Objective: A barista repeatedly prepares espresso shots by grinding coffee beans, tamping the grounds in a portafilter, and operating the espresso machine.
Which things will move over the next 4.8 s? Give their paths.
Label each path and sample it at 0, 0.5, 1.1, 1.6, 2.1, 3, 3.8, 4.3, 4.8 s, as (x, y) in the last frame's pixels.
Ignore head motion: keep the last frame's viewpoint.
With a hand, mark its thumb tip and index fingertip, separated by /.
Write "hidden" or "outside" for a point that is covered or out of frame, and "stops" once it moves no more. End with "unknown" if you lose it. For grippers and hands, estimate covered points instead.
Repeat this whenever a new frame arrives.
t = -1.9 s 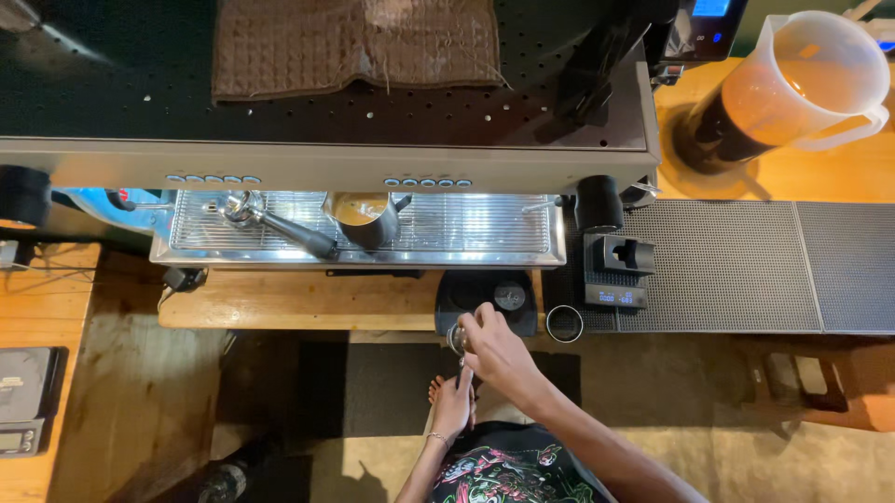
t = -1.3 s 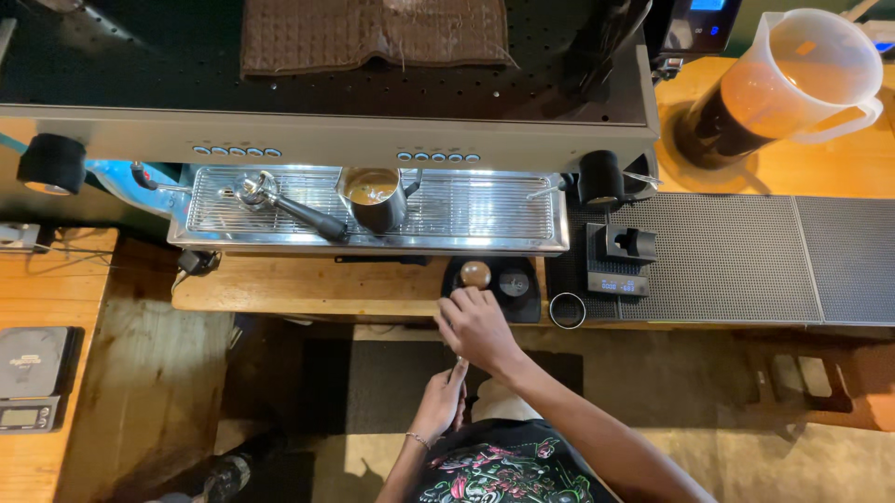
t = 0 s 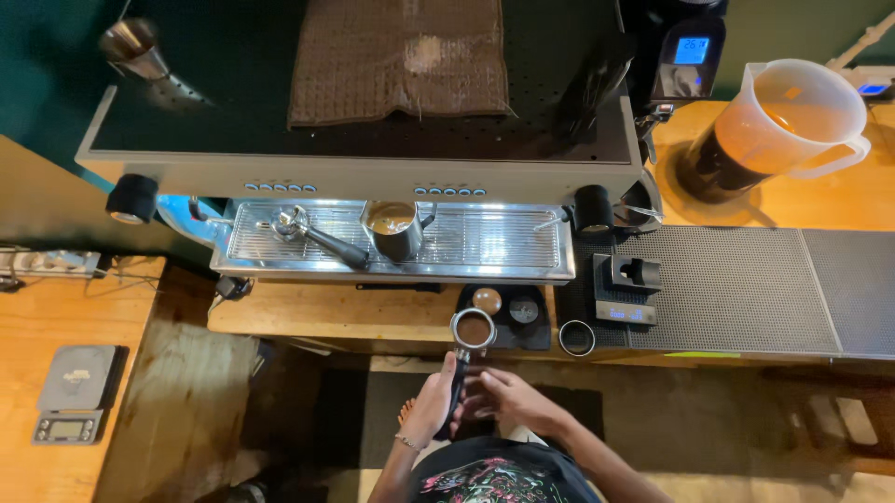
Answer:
black-handled portafilter with tamped coffee: (464, 356) (433, 269) (411, 234) (425, 237) stops
black-handled steel portafilter: (317, 236) (317, 236) (317, 236) (317, 236) (317, 236) (317, 236) (317, 236) (313, 237) (336, 257)
small steel espresso pitcher: (394, 229) (394, 229) (394, 229) (394, 229) (388, 223) (443, 218) (448, 225) stops
left hand: (451, 352)/(462, 399) (399, 288)/(416, 298) (390, 305)/(398, 295) (393, 286)/(400, 276) (401, 242)/(355, 202) (437, 226)/(426, 194) (426, 253)/(415, 207) (318, 281)/(326, 268) (308, 292)/(314, 277)
right hand: (480, 376)/(457, 374) (423, 267)/(416, 273) (418, 203)/(414, 208) (447, 203)/(415, 216) (433, 195)/(425, 208) (431, 192)/(422, 211) (455, 285)/(449, 279) (344, 274)/(339, 253) (344, 284)/(353, 271)

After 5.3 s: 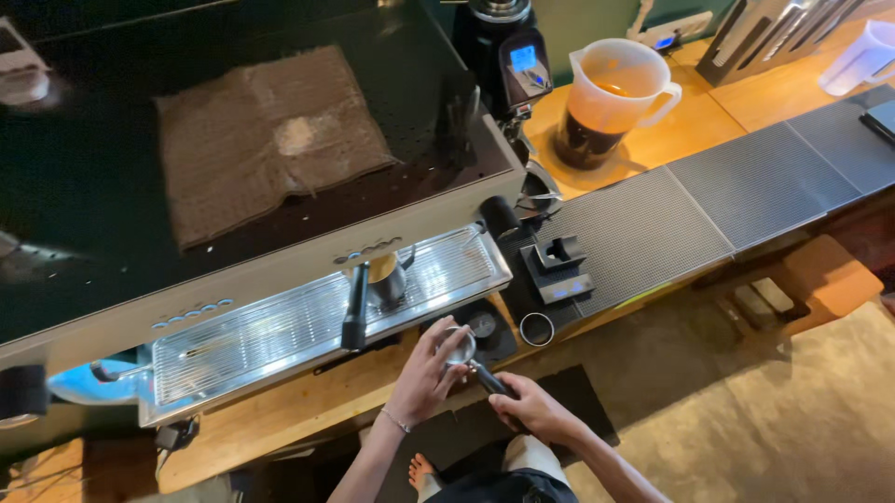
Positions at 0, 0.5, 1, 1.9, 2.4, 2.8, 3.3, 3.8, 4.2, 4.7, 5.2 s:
black-handled steel portafilter: (478, 369) (591, 250) (577, 251) (584, 245) (584, 245) (584, 245) (584, 245) (584, 245) (583, 245) (584, 218) (547, 166)
black dosing ring with silver rim: (537, 330) (540, 331) (558, 264) (558, 247) (554, 249) (554, 249) (554, 249) (554, 249) (554, 249) (559, 209) (535, 141)
left hand: (465, 367)/(467, 330) (556, 350)/(544, 312) (585, 271)/(555, 242) (566, 262)/(542, 244) (546, 291)/(526, 277) (546, 292)/(523, 277) (546, 293)/(524, 276) (546, 292)/(525, 277) (544, 283)/(524, 273) stops
right hand: (490, 399)/(499, 401) (594, 270)/(596, 264) (593, 259)/(587, 246) (596, 274)/(595, 259) (598, 273)/(590, 254) (599, 273)/(590, 255) (600, 272)/(591, 254) (605, 268)/(597, 254) (600, 256)/(595, 223) (597, 230)/(602, 226) (552, 185)/(551, 187)

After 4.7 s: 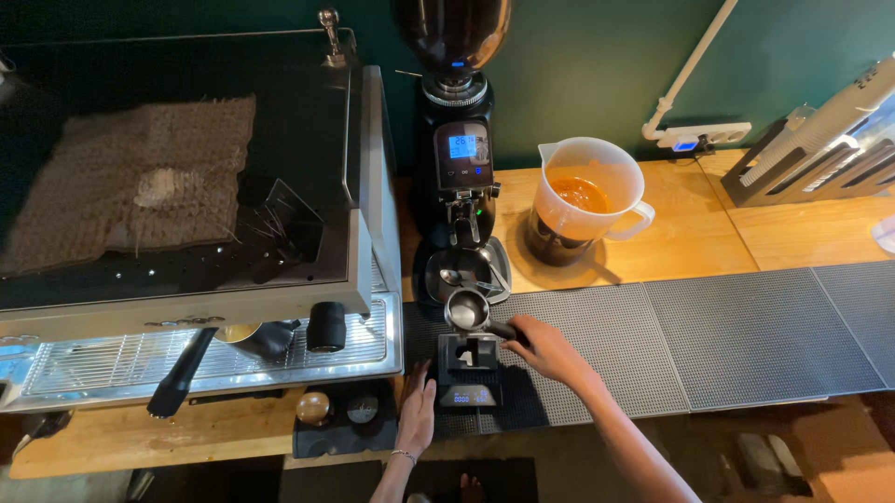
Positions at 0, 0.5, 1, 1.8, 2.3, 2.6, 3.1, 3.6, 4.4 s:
black-handled steel portafilter: (492, 326) (471, 258) (466, 246) (470, 255) stops
black dosing ring with silver rim: (467, 309) (466, 228) (462, 215) stops
left hand: (430, 381)/(428, 360) (433, 379)/(428, 361) (436, 379)/(427, 361) (440, 381)/(426, 360) (446, 385)/(426, 359) (450, 386)/(427, 357) (447, 375)/(425, 350) (387, 390)/(395, 387) (189, 483)/(203, 465)
right hand: (500, 344)/(512, 340) (470, 280)/(475, 279) (460, 263)/(460, 259) (493, 274)/(489, 266) (518, 345)/(517, 334) (517, 352)/(518, 339) (514, 359)/(519, 342) (403, 394)/(396, 379) (232, 444)/(224, 432)

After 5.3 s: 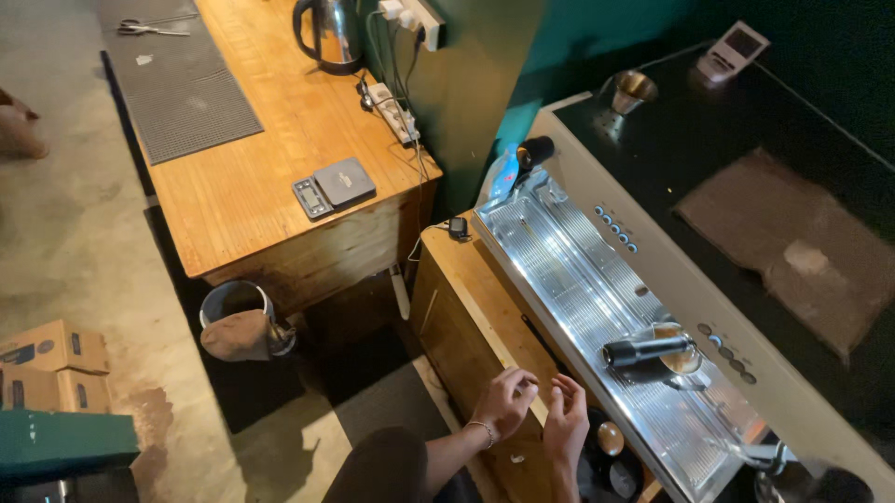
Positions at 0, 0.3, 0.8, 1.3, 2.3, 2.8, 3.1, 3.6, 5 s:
left hand: (535, 385)/(538, 386) (565, 404)/(566, 404) (596, 434)/(602, 431) (587, 444)/(594, 432) outside outside outside stops
right hand: (558, 391)/(557, 378) (578, 416)/(579, 403) (618, 451)/(617, 437) (624, 462)/(620, 452) outside outside outside outside outside

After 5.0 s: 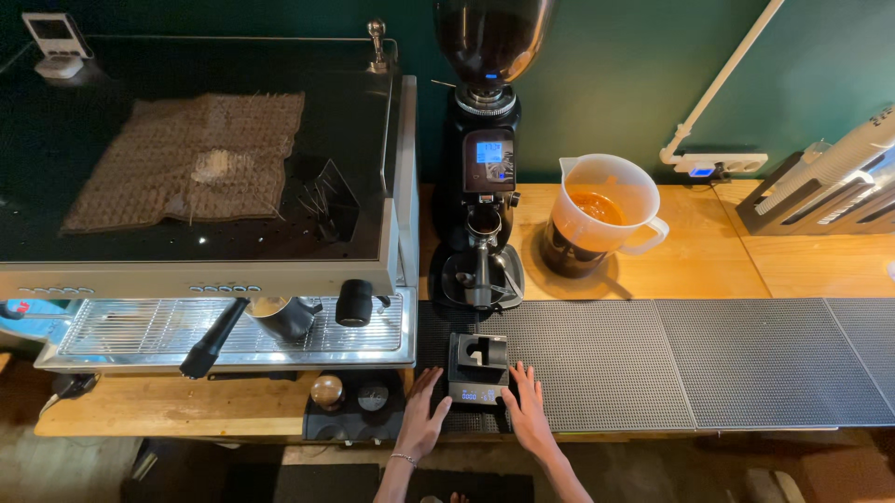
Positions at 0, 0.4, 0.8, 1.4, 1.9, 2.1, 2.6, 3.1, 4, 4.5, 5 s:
left hand: (448, 396)/(441, 368) (449, 396)/(442, 368) (448, 395)/(441, 368) (448, 396)/(441, 369) (448, 396)/(441, 368) (449, 396)/(440, 369) (447, 396)/(441, 369) (448, 396)/(441, 369) (446, 400)/(437, 371) (344, 412)/(343, 384) (237, 363)/(228, 336)
right hand: (504, 387)/(511, 365) (504, 388)/(510, 365) (504, 387)/(510, 365) (504, 387)/(509, 365) (504, 387)/(510, 365) (504, 387)/(509, 365) (504, 387)/(509, 365) (504, 388)/(510, 366) (515, 380)/(520, 362) (429, 386)/(426, 367) (296, 340)/(323, 305)

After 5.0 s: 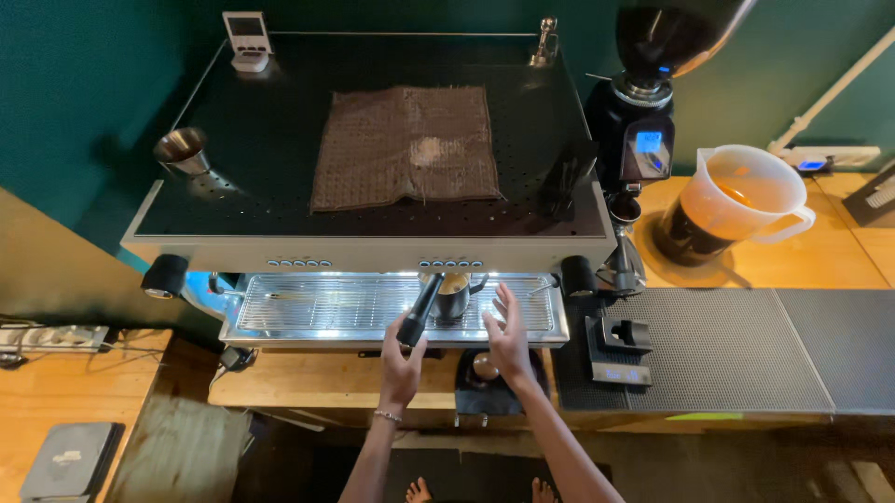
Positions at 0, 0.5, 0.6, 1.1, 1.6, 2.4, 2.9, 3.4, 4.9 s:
black-handled portafilter with tamped coffee: (422, 305) (422, 305) (422, 305) (422, 305) (422, 305) (422, 305) (421, 306) (412, 294) outside
small steel espresso pitcher: (450, 295) (449, 296) (450, 296) (448, 298) (444, 296) (372, 300) (366, 296) (366, 296) hidden
left hand: (424, 337)/(410, 311) (434, 311)/(421, 278) (433, 311)/(422, 276) (431, 308)/(420, 281) (423, 303)/(414, 281) (362, 309)/(353, 289) (361, 348)/(360, 329) (399, 390)/(402, 376) outside
right hand: (484, 315)/(502, 283) (474, 299)/(492, 274) (476, 299)/(494, 274) (475, 300)/(493, 274) (474, 302)/(490, 277) (426, 305)/(427, 287) (413, 280)/(415, 305) (398, 279)/(399, 293) outside

